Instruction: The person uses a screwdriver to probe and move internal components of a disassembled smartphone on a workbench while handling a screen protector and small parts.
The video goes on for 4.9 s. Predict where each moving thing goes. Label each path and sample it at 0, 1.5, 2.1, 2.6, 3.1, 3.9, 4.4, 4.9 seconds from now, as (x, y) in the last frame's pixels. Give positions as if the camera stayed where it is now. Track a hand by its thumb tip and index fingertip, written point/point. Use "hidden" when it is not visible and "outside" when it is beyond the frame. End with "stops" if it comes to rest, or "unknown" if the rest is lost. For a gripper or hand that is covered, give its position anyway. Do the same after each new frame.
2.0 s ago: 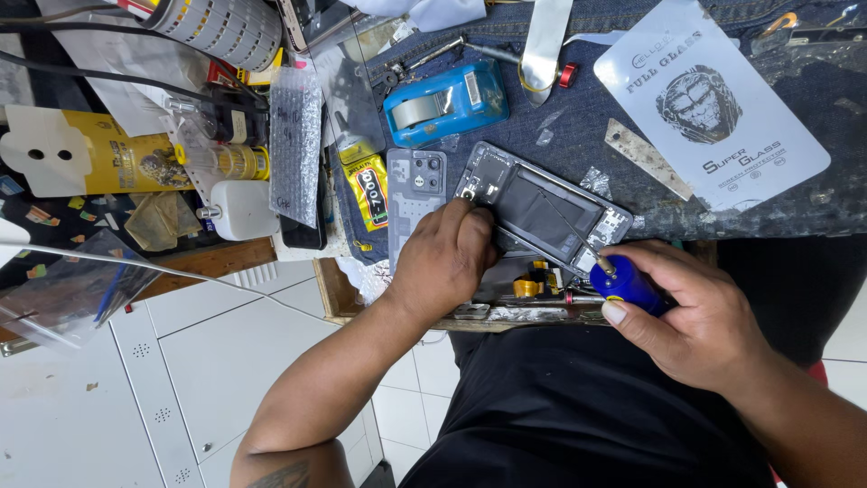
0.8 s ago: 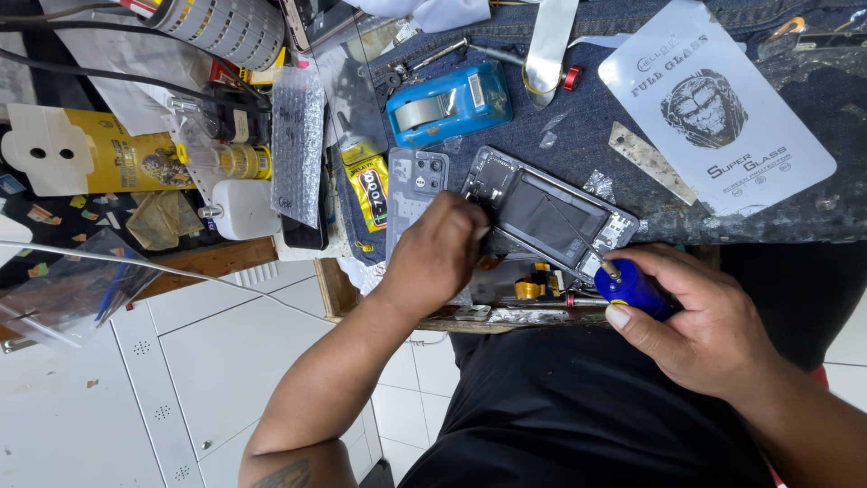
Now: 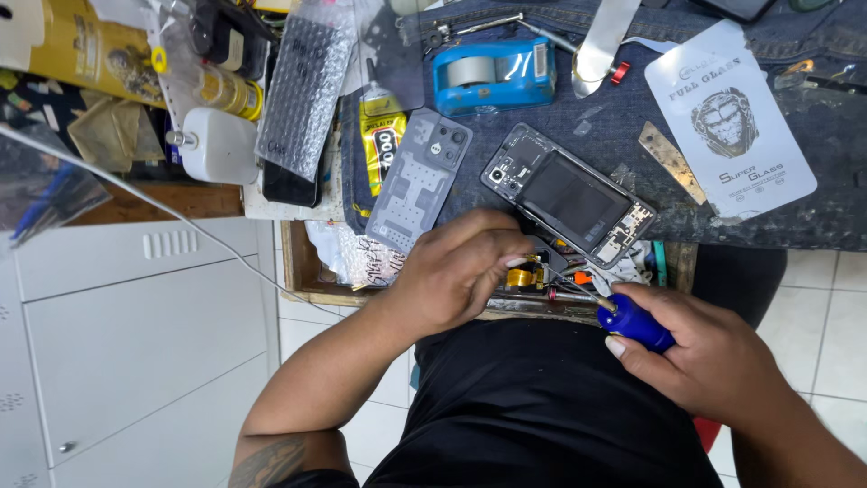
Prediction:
blue cylindrical rotary tool: (633, 321) hidden outside outside outside outside stops
disassembled black smartphone body: (568, 195) (568, 195) (568, 195) (568, 195) (568, 195) (617, 167) (637, 140) (638, 135)
left hand: (517, 258)/(528, 243) (213, 322)/(213, 307) (211, 220)/(218, 214) (205, 217)/(219, 224) (189, 278)/(177, 280) (585, 219)/(643, 114) (603, 142)/(597, 49) (514, 69)/outside

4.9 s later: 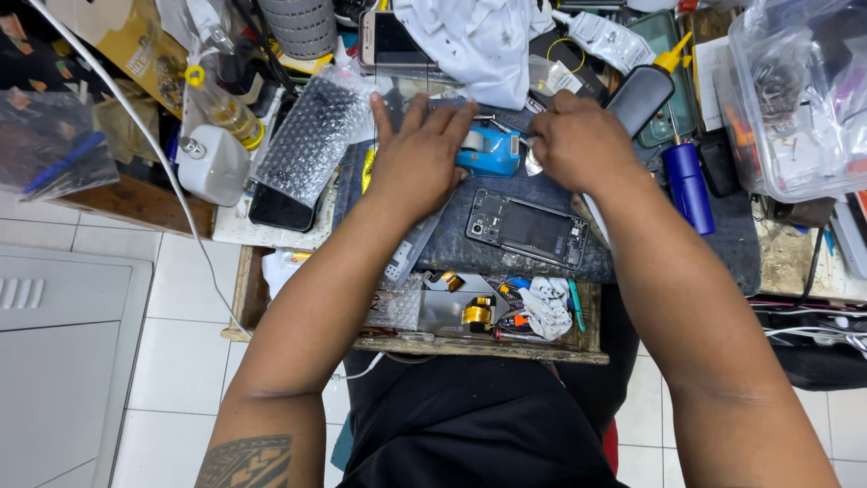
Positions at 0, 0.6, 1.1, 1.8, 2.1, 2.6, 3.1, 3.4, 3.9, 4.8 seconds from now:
silver screwdriver with red cap: (515, 133) (515, 133) (515, 133) (524, 156) (566, 141) (687, 258) (689, 297) (655, 294) (660, 295) (675, 294)
gray phone back cover: (415, 241) (415, 241) (415, 241) (397, 230) (400, 226) (484, 88) (482, 117) stops
clear glass screen protector: (400, 128) (400, 128) (400, 128) (400, 128) (400, 128) hidden hidden hidden (336, 44) (326, 121)
left hand: (462, 177)/(469, 103) (419, 235)/(415, 188) (421, 255)/(427, 225) (392, 273)/(352, 231) (385, 259)/(369, 234) (449, 94)/(443, 73) (415, 95)/(414, 35) (405, 168)/(406, 139) (310, 106)/(310, 70) (465, 178)/(477, 119)
right hand: (537, 142)/(532, 129) (625, 144)/(637, 114) (786, 127)/(827, 92) (545, 170)/(554, 160) (602, 167)/(615, 169) (717, 262)/(727, 263) (720, 292)/(728, 294) (689, 285)/(700, 288) (704, 285)/(718, 283) (677, 278)/(695, 272)

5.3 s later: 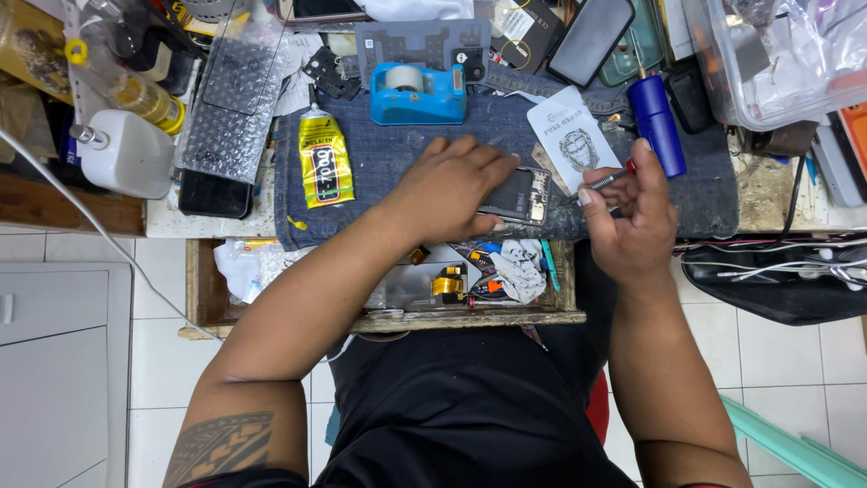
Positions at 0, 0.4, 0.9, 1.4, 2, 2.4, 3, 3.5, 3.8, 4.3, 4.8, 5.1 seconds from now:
silver screwdriver with red cap: (604, 180) (563, 142) (537, 136) (524, 141) (504, 138) hidden hidden hidden hidden (512, 118) (508, 138) (511, 132)
disassembled black smartphone body: (490, 191) (456, 183) (454, 190) (454, 189) (456, 196) (451, 186) (449, 182) (446, 185) (442, 186) (437, 187) stops
left hand: (493, 228)/(514, 158) (463, 217)/(462, 141) (448, 228)/(449, 153) (447, 228)/(450, 154) (512, 159)/(506, 151) (515, 160)/(513, 136) (494, 209)/(488, 139) (489, 212)/(480, 144) stops
right hand: (586, 193)/(640, 143) (547, 154)/(604, 104) (524, 147)/(570, 97) (515, 153)/(542, 104) (500, 139)/(506, 113) (499, 132)/(536, 115) (509, 128)/(505, 102) (500, 135)/(491, 121) (497, 129)/(489, 107) (504, 140)/(501, 104) (501, 148)/(481, 115) (504, 149)/(486, 107)

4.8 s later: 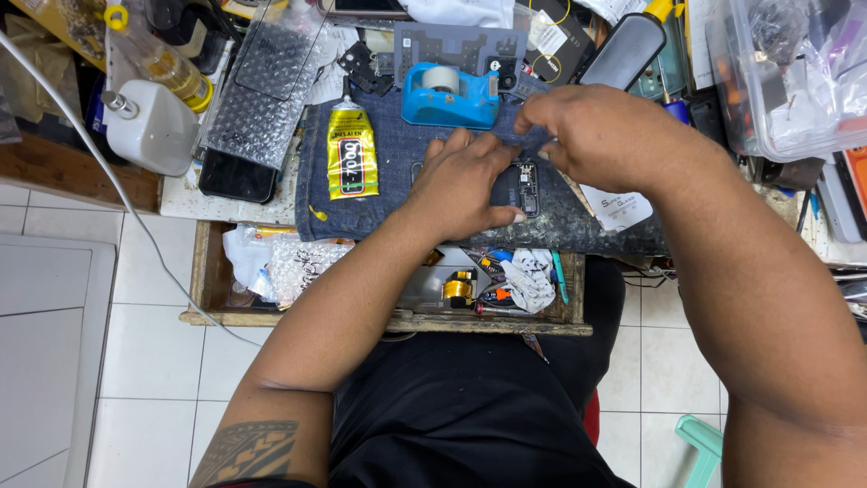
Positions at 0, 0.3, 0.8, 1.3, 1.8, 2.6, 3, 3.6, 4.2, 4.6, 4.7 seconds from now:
silver screwdriver with red cap: (547, 146) (549, 141) (550, 131) (584, 135) (599, 156) (593, 157) (592, 152) (578, 157) (573, 159) (567, 160) (565, 160)
disassembled black smartphone body: (477, 188) (472, 189) (471, 189) (477, 190) (499, 185) (491, 191) (491, 191) (491, 191) (491, 191) (487, 197) (486, 198)
white printed screen protector card: (615, 205) (615, 205) (615, 205) (615, 205) (615, 205) (612, 157) (616, 159) (631, 211) stops
left hand: (514, 223)/(513, 151) (514, 223)/(515, 150) (514, 222)/(511, 152) (507, 164)/(518, 156) (526, 157)/(532, 145) (536, 163)/(573, 118) (523, 164)/(570, 121) (414, 127)/(423, 109) (453, 161)/(457, 148) (519, 167)/(532, 155) (527, 165)/(540, 156)
right hand: (539, 156)/(522, 122) (541, 156)/(527, 115) (545, 148)/(542, 125) (575, 146)/(566, 119) (595, 163)/(591, 133) (600, 166)/(599, 136) (596, 160)/(594, 132) (577, 165)/(578, 136) (578, 164)/(592, 151) (572, 162)/(584, 151) (572, 163)/(584, 152)

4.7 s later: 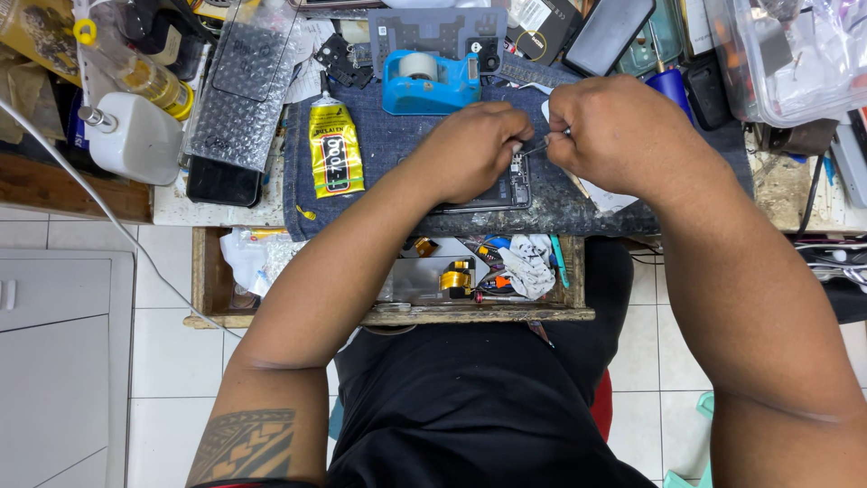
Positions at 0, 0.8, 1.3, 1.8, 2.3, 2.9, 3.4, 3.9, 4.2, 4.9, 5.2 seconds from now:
silver screwdriver with red cap: (549, 141) (551, 139) (552, 137) (548, 133) (548, 133) (564, 148) (592, 160) (593, 154) (594, 154) (575, 147) (565, 150)
white printed screen protector card: (599, 187) (599, 187) (599, 187) (599, 187) (599, 187) (599, 187) (594, 141) (582, 140) (575, 144) (588, 115) (588, 115)
left hand: (511, 148)/(525, 138) (536, 149)/(541, 134) (537, 158)/(555, 123) (533, 162)/(550, 120) (508, 156)/(531, 140) (518, 155)/(525, 151) (541, 155)/(552, 141) (545, 155)/(589, 116) (538, 157)/(582, 111) (371, 130)/(382, 110) (365, 137)/(375, 118)
right hand: (556, 143)/(568, 131) (536, 131)/(539, 100) (531, 138)/(531, 114) (536, 144)/(532, 118) (548, 140)/(546, 118) (573, 148)/(564, 121) (596, 167)/(597, 139) (594, 166)/(592, 141) (596, 165)/(604, 136) (576, 156)/(579, 134) (567, 158)/(565, 137)

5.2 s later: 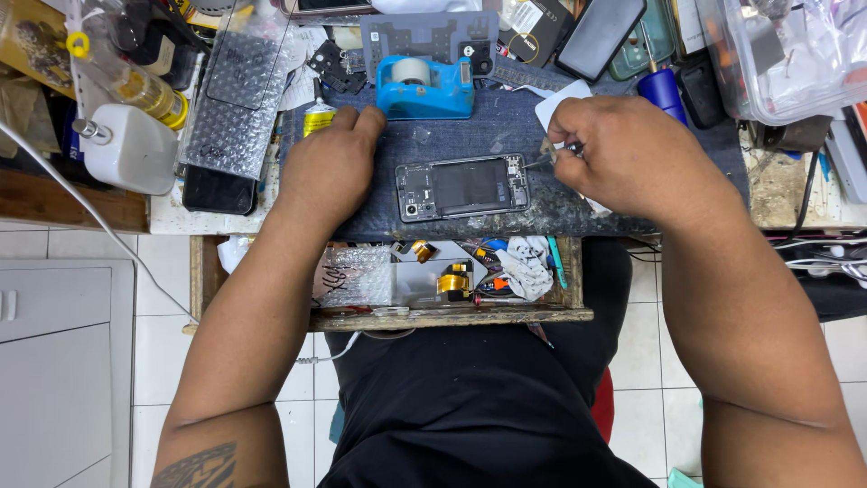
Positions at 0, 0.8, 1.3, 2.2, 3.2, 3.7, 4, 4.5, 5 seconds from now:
silver screwdriver with red cap: (559, 152) (534, 155) (541, 143) (543, 140) (570, 149) (563, 137) (554, 149) (563, 148) (570, 139)
left hand: (361, 141)/(371, 122) (523, 168)/(530, 156) (537, 174)/(547, 146) (540, 170)/(534, 148) (529, 166)/(545, 151) (509, 150)/(536, 135) (507, 152)/(532, 136) (496, 177)/(515, 162) (506, 170)/(517, 163)
right hand: (562, 159)/(560, 139) (542, 162)/(550, 144) (524, 151)/(554, 110) (537, 143)/(552, 103) (553, 153)/(607, 106) (550, 144)/(602, 93) (548, 156)/(594, 107) (547, 155)/(603, 107) (559, 147)/(623, 101)

